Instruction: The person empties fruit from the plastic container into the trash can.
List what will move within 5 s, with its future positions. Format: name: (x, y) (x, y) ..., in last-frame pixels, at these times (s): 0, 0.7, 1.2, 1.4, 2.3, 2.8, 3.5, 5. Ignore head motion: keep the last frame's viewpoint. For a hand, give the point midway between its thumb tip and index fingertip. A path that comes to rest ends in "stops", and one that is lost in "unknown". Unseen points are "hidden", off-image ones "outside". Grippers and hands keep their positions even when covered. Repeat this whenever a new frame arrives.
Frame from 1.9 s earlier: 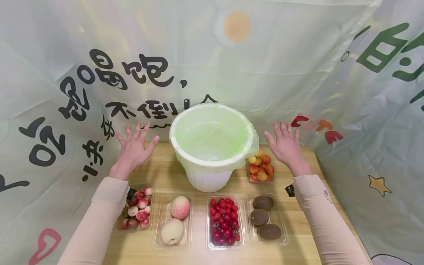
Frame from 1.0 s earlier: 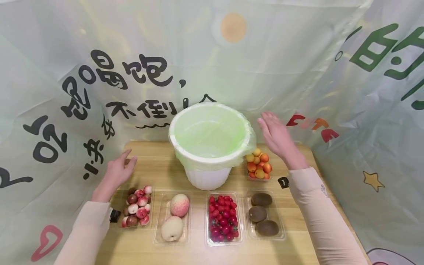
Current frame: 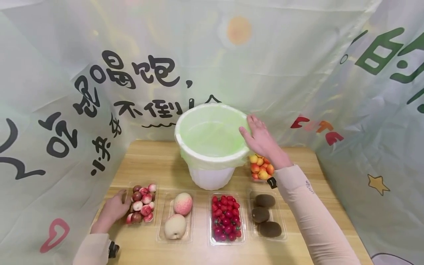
clear plastic plum container: (140, 205) (140, 204) (139, 203) (138, 202) (140, 170) (144, 148) (155, 124) (202, 105)
bunch of small red and white plums: (142, 205) (141, 204) (140, 203) (140, 202) (142, 170) (145, 148) (156, 124) (202, 109)
left hand: (129, 194) (131, 198) (130, 200) (129, 199) (129, 167) (133, 145) (144, 121) (192, 101)

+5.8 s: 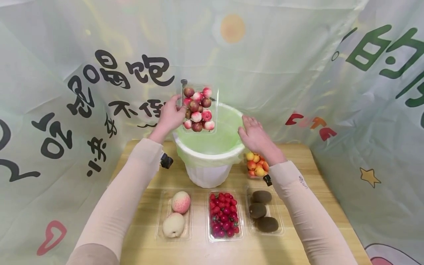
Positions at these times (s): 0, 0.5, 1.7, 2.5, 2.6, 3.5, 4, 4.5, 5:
clear plastic plum container: (199, 109) (199, 109) (197, 101) (197, 100) (197, 100) (197, 99) (197, 98) (192, 95) (172, 95)
bunch of small red and white plums: (199, 110) (198, 111) (197, 103) (198, 101) (198, 104) (198, 120) hidden hidden hidden
left hand: (186, 99) (187, 100) (185, 93) (186, 91) (186, 91) (185, 90) (184, 90) (180, 89) (163, 91)

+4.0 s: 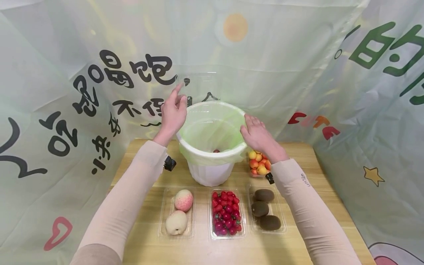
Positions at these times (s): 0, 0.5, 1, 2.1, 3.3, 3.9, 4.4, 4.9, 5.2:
clear plastic plum container: (199, 97) (194, 94) (176, 94) (154, 127) (140, 188) (136, 205) (138, 205) stops
left hand: (187, 89) (183, 88) (167, 90) (138, 120) (131, 184) (129, 195) (130, 199) stops

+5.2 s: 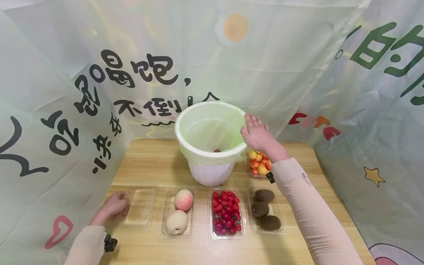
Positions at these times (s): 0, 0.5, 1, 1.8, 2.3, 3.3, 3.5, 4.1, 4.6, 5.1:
clear plastic peach container: (178, 212) (178, 212) (178, 212) (178, 212) (178, 212) (178, 212) (177, 211) (175, 208) (172, 204) (168, 198)
pink peach: (184, 199) (184, 199) (184, 199) (184, 199) (184, 199) (184, 200) (183, 199) (184, 195) (183, 189) (180, 181)
pale cream peach: (176, 222) (176, 222) (176, 222) (176, 222) (176, 222) (177, 222) (176, 221) (175, 218) (172, 214) (167, 208)
left hand: (128, 199) (128, 186) (157, 190) (166, 196) (166, 200) (169, 205) (169, 206) (168, 199) (165, 193) (161, 184)

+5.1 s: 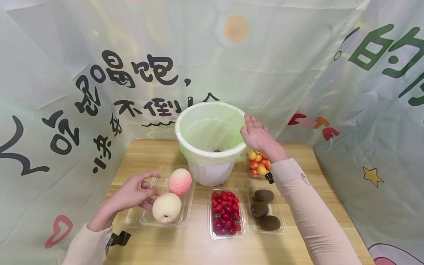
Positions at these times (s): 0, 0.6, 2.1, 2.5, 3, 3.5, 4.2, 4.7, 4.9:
clear plastic peach container: (168, 197) (164, 189) (182, 120) (192, 113) (199, 108) (201, 107) (201, 105) stops
pink peach: (180, 181) (179, 172) (187, 105) (194, 100) (201, 97) (204, 96) (205, 96) stops
pale cream peach: (167, 208) (164, 200) (182, 128) (191, 122) (197, 120) (198, 119) stops
left hand: (161, 184) (159, 175) (173, 114) (179, 107) (184, 102) (186, 99) (187, 97) stops

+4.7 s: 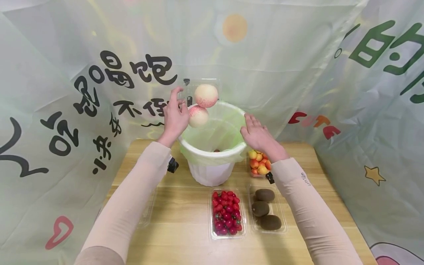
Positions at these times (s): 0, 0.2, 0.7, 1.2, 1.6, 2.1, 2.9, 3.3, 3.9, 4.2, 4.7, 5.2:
clear plastic peach container: (201, 105) (202, 104) (201, 103) (200, 103) (200, 103) (197, 97) (192, 93) (192, 92) (182, 99) (177, 111) (165, 128) (164, 150)
pink peach: (206, 96) (206, 95) (205, 95) (205, 96) (206, 97) (214, 116) hidden hidden hidden hidden hidden hidden
left hand: (187, 96) (187, 95) (186, 96) (185, 95) (185, 95) (183, 94) (177, 92) (176, 93) (170, 99) (166, 106) (153, 120) (150, 140)

